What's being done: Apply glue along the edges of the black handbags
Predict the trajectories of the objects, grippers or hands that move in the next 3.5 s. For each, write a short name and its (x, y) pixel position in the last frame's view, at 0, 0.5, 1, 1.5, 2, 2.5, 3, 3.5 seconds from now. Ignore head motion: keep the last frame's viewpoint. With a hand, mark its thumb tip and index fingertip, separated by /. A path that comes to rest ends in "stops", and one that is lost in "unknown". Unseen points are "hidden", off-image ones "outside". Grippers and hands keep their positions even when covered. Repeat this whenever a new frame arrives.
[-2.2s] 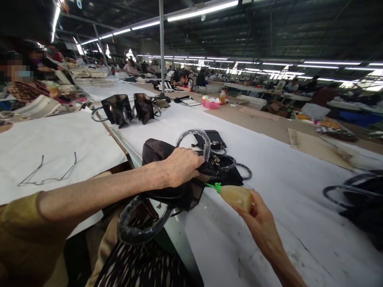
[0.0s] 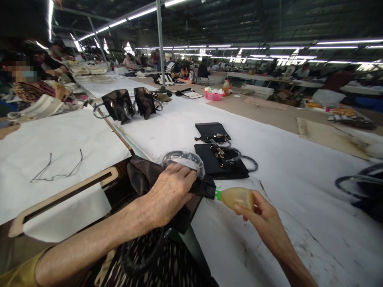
glue squeeze bottle with green nozzle: (236, 199) (235, 202) (237, 202) (235, 207) (235, 219) (238, 226) (237, 237) (240, 236)
left hand: (191, 193)/(193, 186) (186, 199)/(192, 191) (187, 198)/(192, 193) (189, 197)/(190, 194) stops
right hand: (237, 203)/(240, 200) (237, 206)/(239, 203) (241, 203)/(241, 204) (238, 210)/(237, 207) (239, 222)/(239, 219) (243, 228)/(240, 222) (243, 240)/(238, 235) (247, 234)/(236, 232)

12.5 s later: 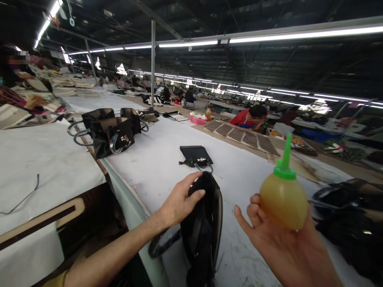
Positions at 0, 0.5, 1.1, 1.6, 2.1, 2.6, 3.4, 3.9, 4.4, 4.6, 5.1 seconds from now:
glue squeeze bottle with green nozzle: (284, 199) (264, 185) (264, 187) (263, 188) (263, 196) (255, 192) (255, 194) outside outside outside (305, 258)
black handbag with wrapped handles: (202, 227) (211, 229) (209, 235) (201, 235) (205, 225) (201, 203) (202, 203) (194, 190) (185, 192) (184, 196) (185, 190)
left hand: (201, 192)/(204, 176) (207, 278)/(205, 272) (211, 265)/(224, 247) outside/(185, 248) (198, 220)/(194, 217) (204, 207)/(188, 189) (196, 189)/(197, 186) (193, 169)/(191, 174) (183, 170)/(179, 175) stops
right hand: (296, 199)/(272, 192) (281, 185)/(257, 183) (281, 188)/(258, 184) (283, 187)/(261, 181) (278, 192)/(255, 184) (270, 188)/(250, 181) (269, 189)/(249, 184) outside unknown

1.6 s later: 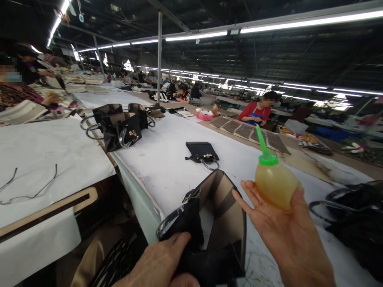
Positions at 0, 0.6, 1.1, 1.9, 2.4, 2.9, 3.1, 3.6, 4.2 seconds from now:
glue squeeze bottle with green nozzle: (276, 184) (276, 192) (267, 187) (267, 190) outside outside outside (316, 257) outside
black handbag with wrapped handles: (209, 227) (213, 217) (208, 197) (209, 197) (202, 184) (192, 185) (191, 190) (192, 184) (191, 183)
left hand: (192, 283)/(193, 238) (206, 213)/(202, 210) (211, 200)/(195, 183) (203, 183)/(204, 180) (200, 163)/(198, 169) (191, 164)/(187, 169) (191, 166)/(186, 170) (192, 163)/(185, 170) (193, 160)/(187, 167)
right hand: (298, 184)/(274, 176) (293, 188)/(267, 180) (284, 183)/(262, 177) (283, 185)/(260, 180) outside unknown

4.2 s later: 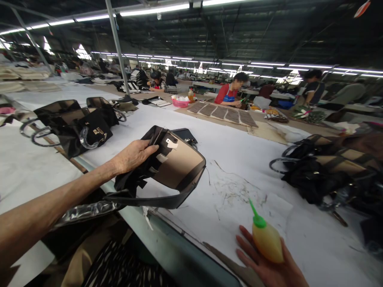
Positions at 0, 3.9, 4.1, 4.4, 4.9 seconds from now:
glue squeeze bottle with green nozzle: (267, 240) hidden (248, 183) (250, 186) (251, 187)
black handbag with wrapped handles: (162, 169) (167, 206) (166, 208) stops
left hand: (159, 146)/(156, 154) (180, 168)/(179, 169) (180, 169)/(179, 170) (180, 170)/(181, 172) (181, 170)/(183, 172)

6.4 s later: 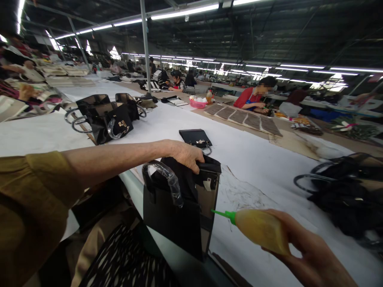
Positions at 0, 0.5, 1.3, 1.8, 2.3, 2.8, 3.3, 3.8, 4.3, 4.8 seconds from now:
glue squeeze bottle with green nozzle: (261, 229) (260, 240) (263, 245) (268, 223) (241, 207) (236, 205) (234, 208) (231, 217) stops
black handbag with wrapped handles: (181, 205) (181, 209) (181, 209) (186, 180) (179, 190) (174, 198) (171, 203) (170, 205) stops
left hand: (197, 173)/(197, 173) (198, 177)/(199, 176) (198, 178)/(199, 178) (197, 164)/(200, 161) (190, 181)/(189, 177) (185, 189)/(183, 183) (183, 194)/(182, 188) (183, 196)/(181, 191) stops
right hand: (266, 241)/(260, 215) (266, 252)/(261, 224) (271, 259)/(264, 229) (271, 232)/(270, 211) (243, 212)/(245, 203) (236, 211)/(239, 201) (234, 213)/(237, 204) (232, 222)/(235, 212) stops

